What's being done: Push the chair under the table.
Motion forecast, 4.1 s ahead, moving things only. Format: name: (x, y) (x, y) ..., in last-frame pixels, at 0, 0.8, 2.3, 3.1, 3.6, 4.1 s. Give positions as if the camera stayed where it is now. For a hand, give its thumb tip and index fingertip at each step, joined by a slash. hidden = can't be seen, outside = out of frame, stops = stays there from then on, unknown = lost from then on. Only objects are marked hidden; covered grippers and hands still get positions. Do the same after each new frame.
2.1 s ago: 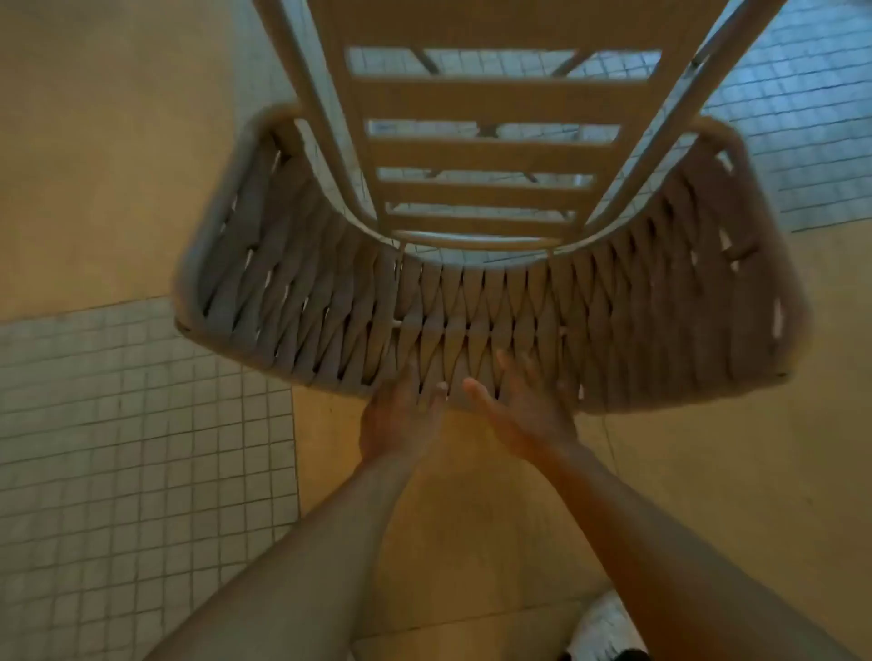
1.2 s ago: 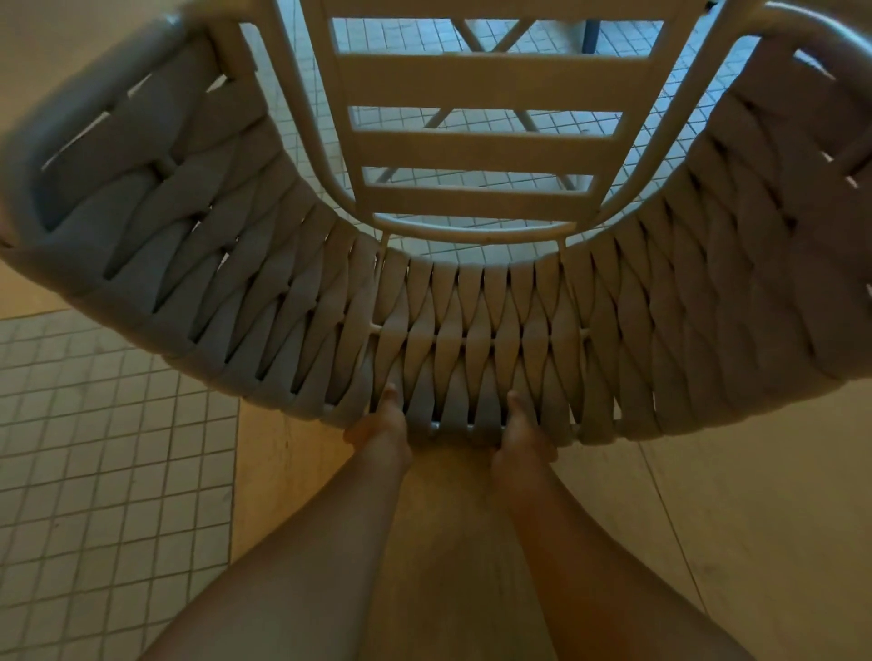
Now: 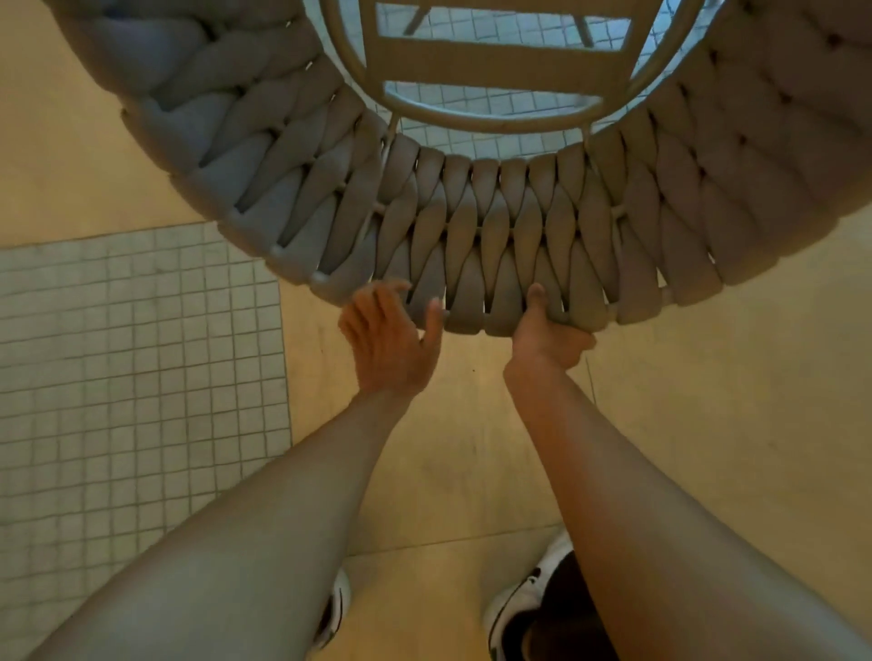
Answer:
woven chair with slatted seat: (493, 89) outside outside outside outside outside
left hand: (441, 304)/(404, 286) (355, 235)/(402, 137) outside outside outside outside
right hand: (536, 284)/(567, 326) (518, 212)/(556, 250) outside outside outside outside

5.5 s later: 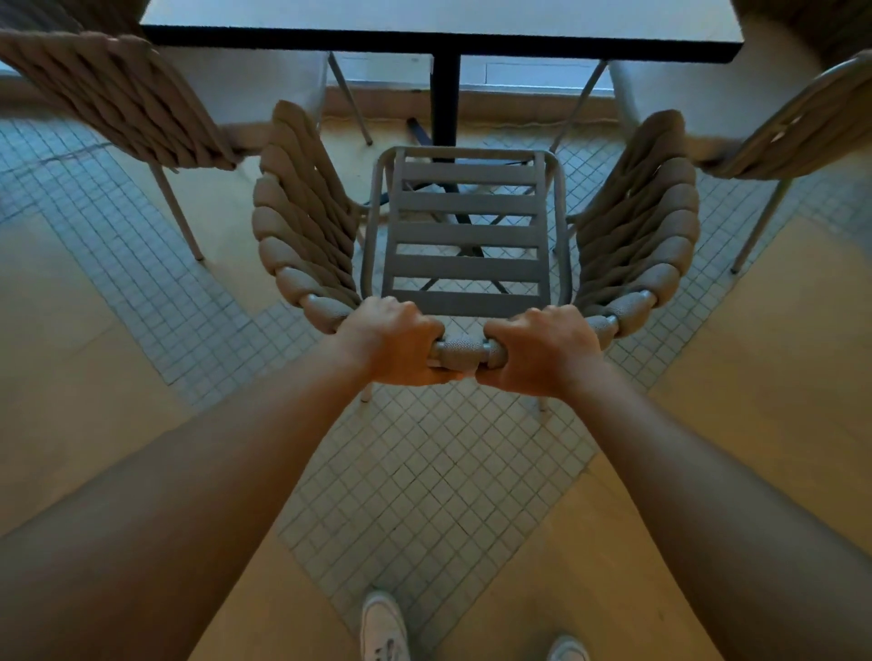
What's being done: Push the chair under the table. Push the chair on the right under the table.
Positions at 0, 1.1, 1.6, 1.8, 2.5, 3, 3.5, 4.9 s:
woven chair with slatted seat: (466, 263) (465, 246) (464, 241) (461, 244) (461, 243) (462, 229) stops
left hand: (464, 371)/(435, 342) (408, 285)/(315, 257) (403, 271)/(307, 258) (399, 281)/(302, 267) (456, 280)/(427, 294) (643, 231)/(612, 203) (808, 121)/(754, 95) outside
right hand: (470, 360)/(498, 347) (535, 278)/(646, 262) (545, 274)/(651, 263) (542, 280)/(648, 269) (559, 290)/(646, 247) (668, 277)/(720, 208) (808, 194)/outside outside

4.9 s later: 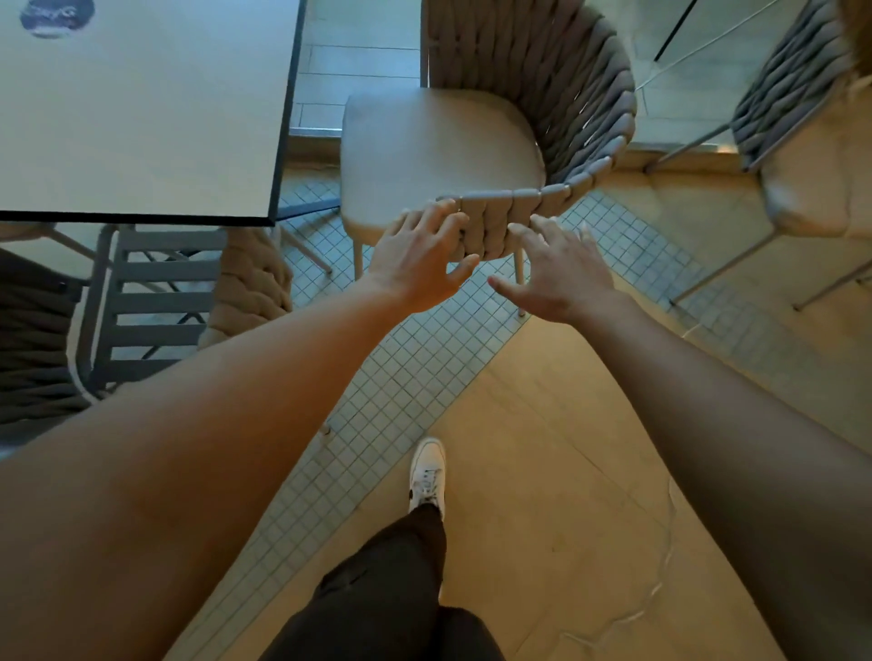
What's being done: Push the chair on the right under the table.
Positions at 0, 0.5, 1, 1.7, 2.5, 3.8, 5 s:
woven chair with seat cushion: (484, 150) (484, 150) (484, 150) (467, 157) (460, 178) (423, 173) (399, 170)
left hand: (474, 260)/(457, 221) (521, 200)/(499, 179) (561, 194)/(529, 172) (607, 191)/(558, 191) (601, 200)/(547, 221) (595, 148)/(554, 178) (515, 178)/(496, 212)
right hand: (490, 275)/(515, 222) (536, 206)/(546, 158) (583, 206)/(567, 160) (614, 184)/(574, 160) (594, 198)/(595, 186) (583, 139)/(575, 137) (554, 104)/(579, 49)

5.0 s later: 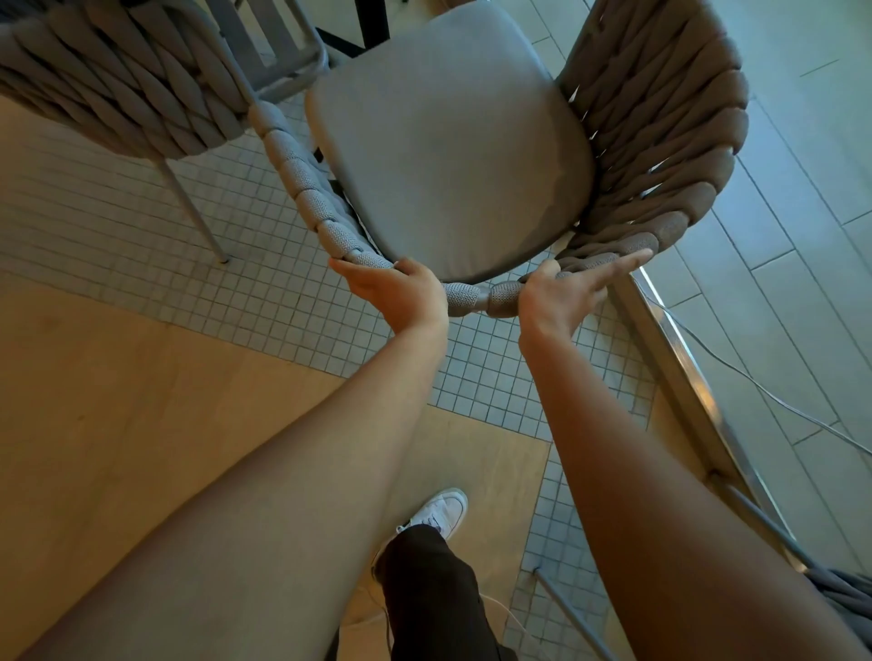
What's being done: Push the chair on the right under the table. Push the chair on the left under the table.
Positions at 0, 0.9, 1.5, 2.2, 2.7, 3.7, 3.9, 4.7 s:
woven chair with seat cushion: (497, 170) (492, 172) (483, 167) (536, 167) stops
left hand: (398, 267)/(328, 264) (421, 273)/(407, 289) (421, 256)/(415, 244) (232, 258)/(229, 215) outside outside outside outside
right hand: (555, 267)/(657, 253) (498, 283)/(508, 303) (485, 265)/(496, 270) (262, 303)/(335, 214) outside/(39, 96) outside outside outside

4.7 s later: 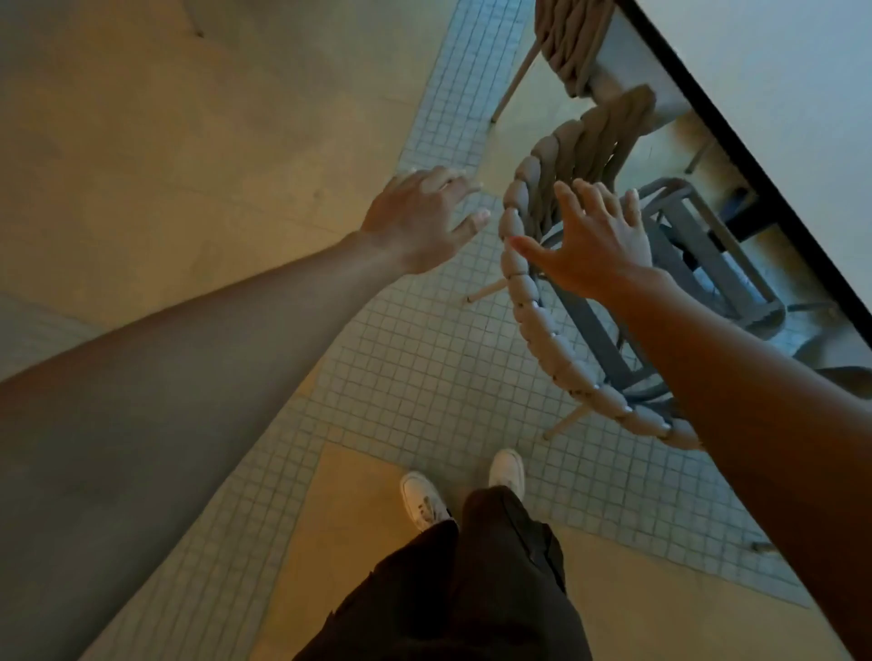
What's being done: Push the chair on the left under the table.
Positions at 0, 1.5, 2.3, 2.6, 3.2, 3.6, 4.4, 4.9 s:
woven chair with seat cushion: (593, 48) (593, 48) (593, 48) (593, 48) (654, 37) (662, 19) outside outside
left hand: (484, 213)/(475, 184) outside outside outside outside outside outside outside
right hand: (516, 238)/(563, 180) outside outside outside outside outside outside outside

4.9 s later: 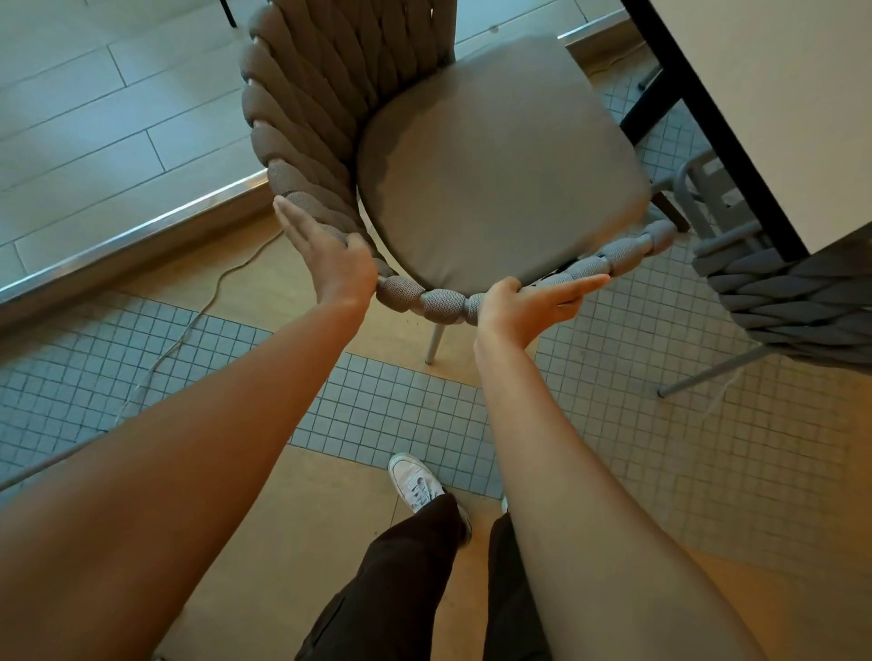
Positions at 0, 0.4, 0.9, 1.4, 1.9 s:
woven chair with seat cushion: (456, 164) (460, 172) (471, 166) (478, 161) (505, 176)
left hand: (350, 243)/(279, 201) (349, 253)/(280, 213) (372, 255)/(299, 216) (379, 242)/(343, 192) (491, 299)/(473, 290)
right hand: (515, 289)/(608, 284) (516, 304)/(611, 301) (537, 301)/(633, 291) (532, 291)/(631, 282) (540, 320)/(591, 274)

